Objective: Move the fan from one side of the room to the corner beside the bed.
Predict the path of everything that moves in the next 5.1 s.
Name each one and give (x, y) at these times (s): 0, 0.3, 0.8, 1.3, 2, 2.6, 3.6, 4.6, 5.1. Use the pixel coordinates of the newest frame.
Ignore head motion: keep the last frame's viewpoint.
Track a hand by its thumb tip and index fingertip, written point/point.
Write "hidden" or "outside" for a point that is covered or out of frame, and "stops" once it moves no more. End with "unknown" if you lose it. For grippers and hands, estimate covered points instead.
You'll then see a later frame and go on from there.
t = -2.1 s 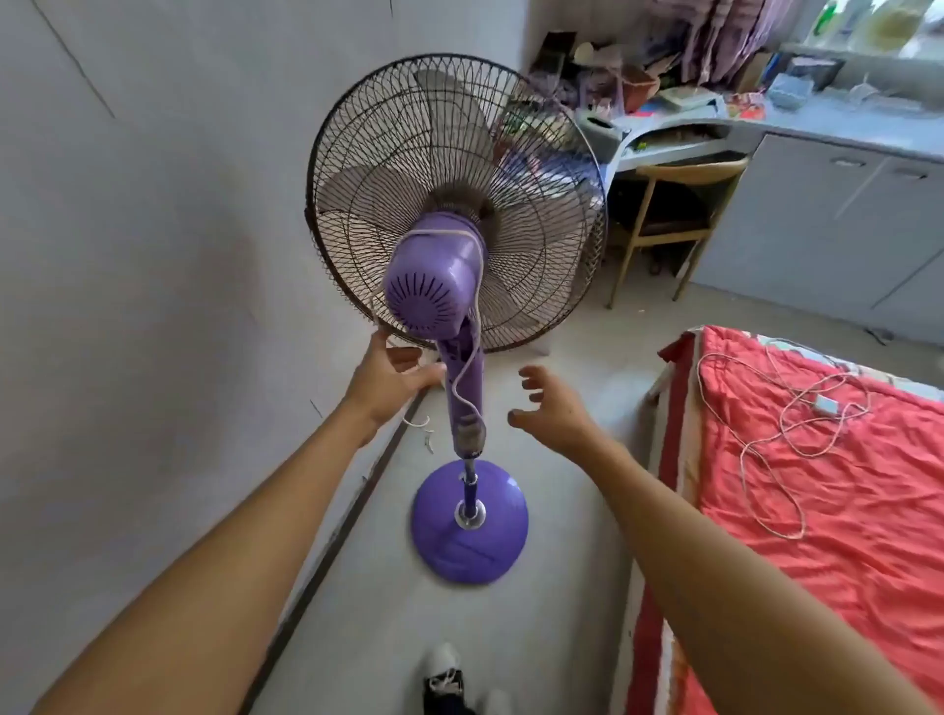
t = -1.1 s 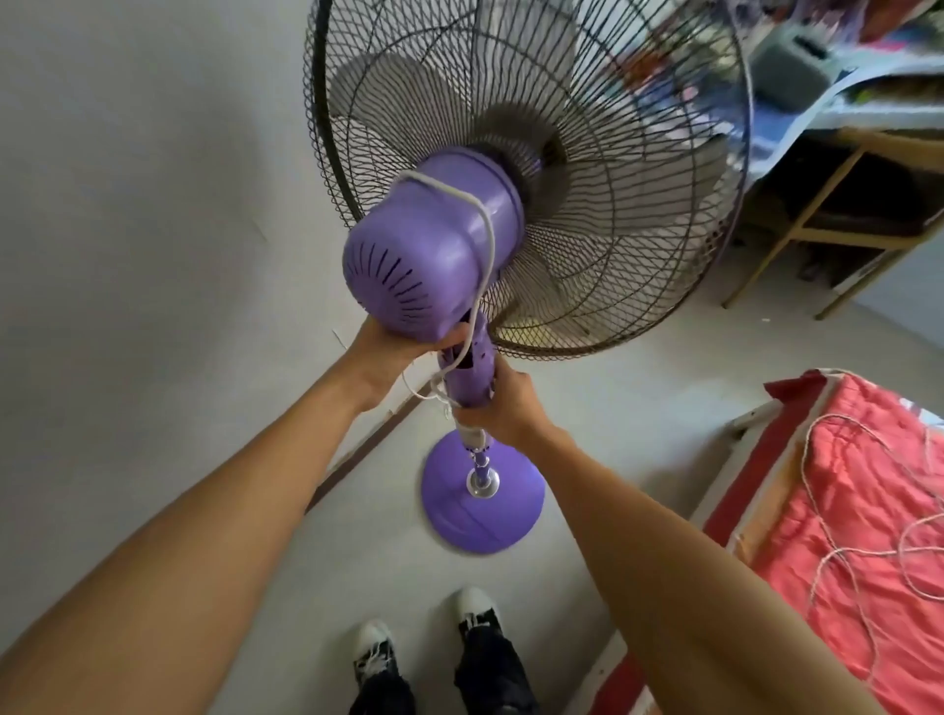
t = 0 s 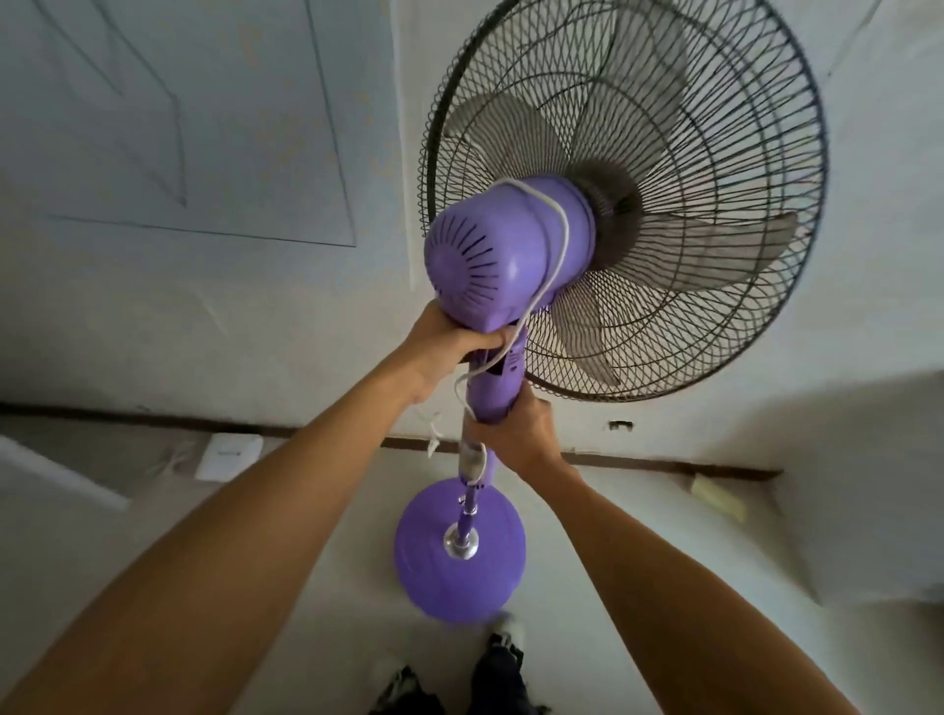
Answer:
purple pedestal fan: (504, 280) (289, 262) outside outside hidden hidden hidden hidden hidden
left hand: (514, 341)/(509, 323) (311, 326)/(306, 303) outside outside unknown
right hand: (467, 426)/(500, 400) (309, 430)/(347, 389) outside outside unknown

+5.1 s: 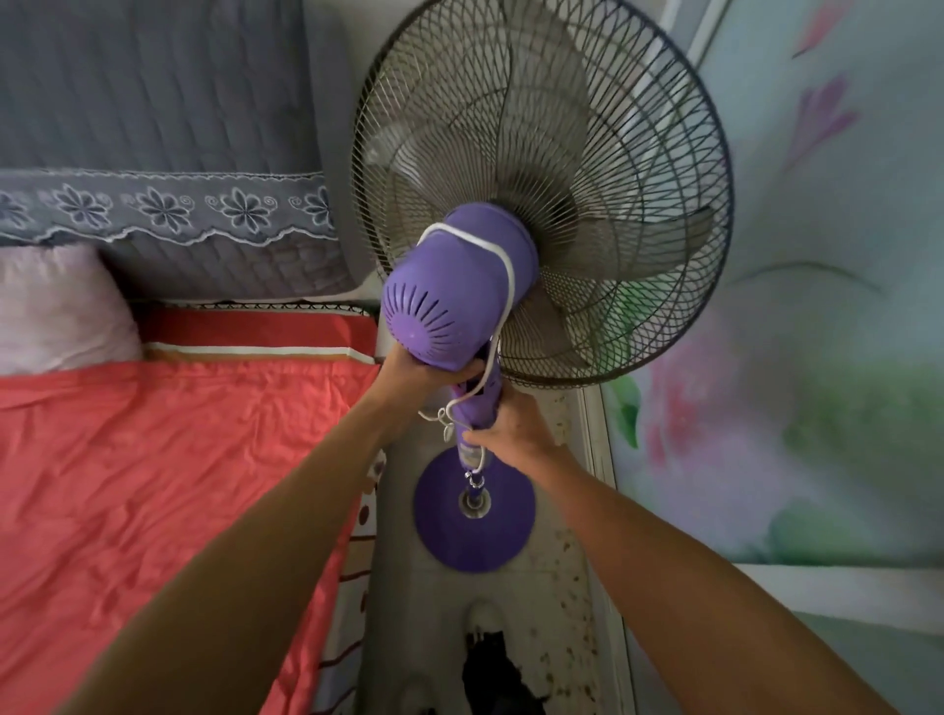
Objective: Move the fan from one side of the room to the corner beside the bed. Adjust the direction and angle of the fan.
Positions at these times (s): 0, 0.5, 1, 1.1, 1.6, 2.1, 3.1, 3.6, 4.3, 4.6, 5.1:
purple pedestal fan: (466, 313) (477, 303) (466, 310) (462, 315) (460, 320) (454, 318) (432, 329) (428, 321) (411, 324) stops
left hand: (477, 373)/(456, 336) (405, 255)/(420, 247) (419, 275)/(417, 257) (417, 283)/(412, 262) (387, 343)/(408, 274) (404, 366)/(436, 241) (379, 408)/(377, 275) (360, 393)/(362, 268) (148, 358)/outside (129, 321)/outside (133, 338)/outside
right hand: (464, 437)/(480, 411) (435, 399)/(468, 384) (427, 387)/(454, 377) (429, 396)/(450, 385) (463, 407)/(476, 371) (437, 382)/(462, 353) (413, 399)/(420, 380) (455, 383)/(452, 345) (386, 357)/(440, 269) (348, 401)/(424, 334) (375, 359)/(437, 274)

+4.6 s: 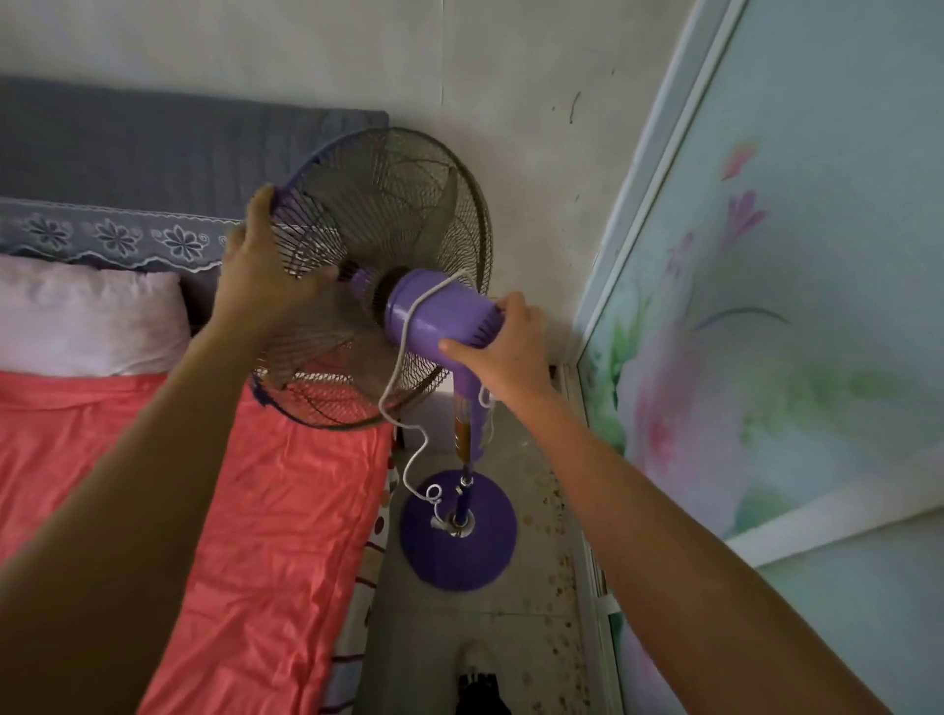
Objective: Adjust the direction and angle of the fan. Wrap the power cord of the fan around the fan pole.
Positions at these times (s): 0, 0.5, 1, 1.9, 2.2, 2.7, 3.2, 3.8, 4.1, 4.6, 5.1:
purple pedestal fan: (445, 339) (451, 337) (453, 340) (446, 363) stops
white power cord: (394, 377) (394, 377) (394, 377) (541, 306) (531, 345) (508, 442) (502, 489) (503, 501) (505, 530) (475, 542) (493, 524)
left hand: (336, 275)/(268, 193) (351, 277)/(264, 201) (374, 255)/(324, 195) (500, 291)/(500, 295) (506, 331)/(502, 341) (475, 432)/(475, 432) (479, 474)/(487, 473) (525, 499)/(507, 495) (507, 506)/(508, 508) (485, 527)/(488, 531) (498, 562)/(490, 544)
right hand: (446, 345)/(494, 311) (461, 324)/(500, 279) (485, 308)/(511, 284) (537, 384)/(526, 356) (522, 399)/(514, 398) (547, 482)/(544, 494) (539, 513)/(533, 541) (525, 523)/(520, 548) (509, 562)/(514, 585) (536, 611)/(539, 617) (520, 489)/(532, 491)

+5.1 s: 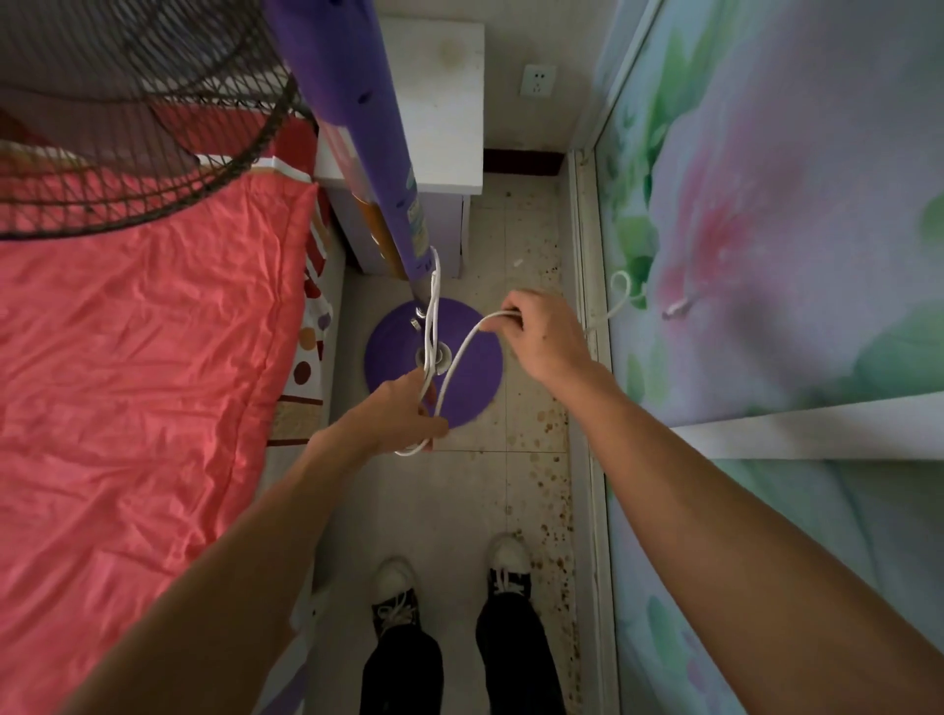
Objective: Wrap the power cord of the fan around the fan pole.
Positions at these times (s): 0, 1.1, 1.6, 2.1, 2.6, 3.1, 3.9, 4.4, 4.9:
white power cord: (440, 376) (426, 348) (423, 362) (457, 367) (484, 349) (517, 331) (522, 328) (516, 309) (480, 329)
left hand: (446, 430)/(434, 404) (435, 395)/(430, 412) (429, 377)/(438, 398) (471, 364)/(489, 379) (445, 370)/(465, 328) (501, 327)/(499, 311) (481, 311)/(475, 312) (474, 308)/(474, 312) (448, 325)/(443, 327)
right hand: (479, 322)/(502, 325) (513, 313)/(505, 324) (458, 394)/(458, 364) (449, 427)/(462, 377) (492, 396)/(498, 377) (540, 354)/(534, 348) (554, 307)/(528, 304) (487, 364)/(504, 372) (479, 315)/(479, 333)

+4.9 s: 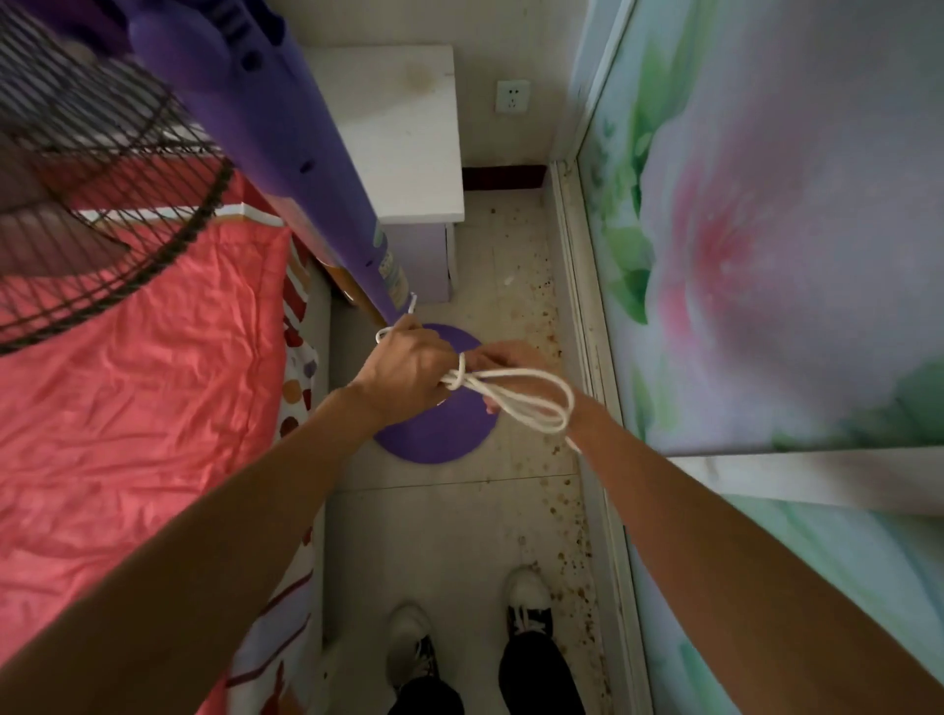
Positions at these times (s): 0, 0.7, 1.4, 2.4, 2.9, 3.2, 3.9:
white power cord: (472, 380) (471, 378) (471, 370) (479, 360) (461, 399) (469, 389) (440, 406)
left hand: (436, 378)/(431, 382) (446, 371)/(435, 372) (463, 369)/(444, 370) (447, 364)/(439, 366) (438, 380)/(427, 389) (436, 377)/(434, 384) (407, 381)/(434, 389)
right hand: (469, 365)/(471, 387) (484, 347)/(483, 349) (468, 340)/(481, 346) (469, 410)/(468, 405) (455, 375)/(456, 385) (466, 366)/(453, 407) (435, 414)/(433, 413)

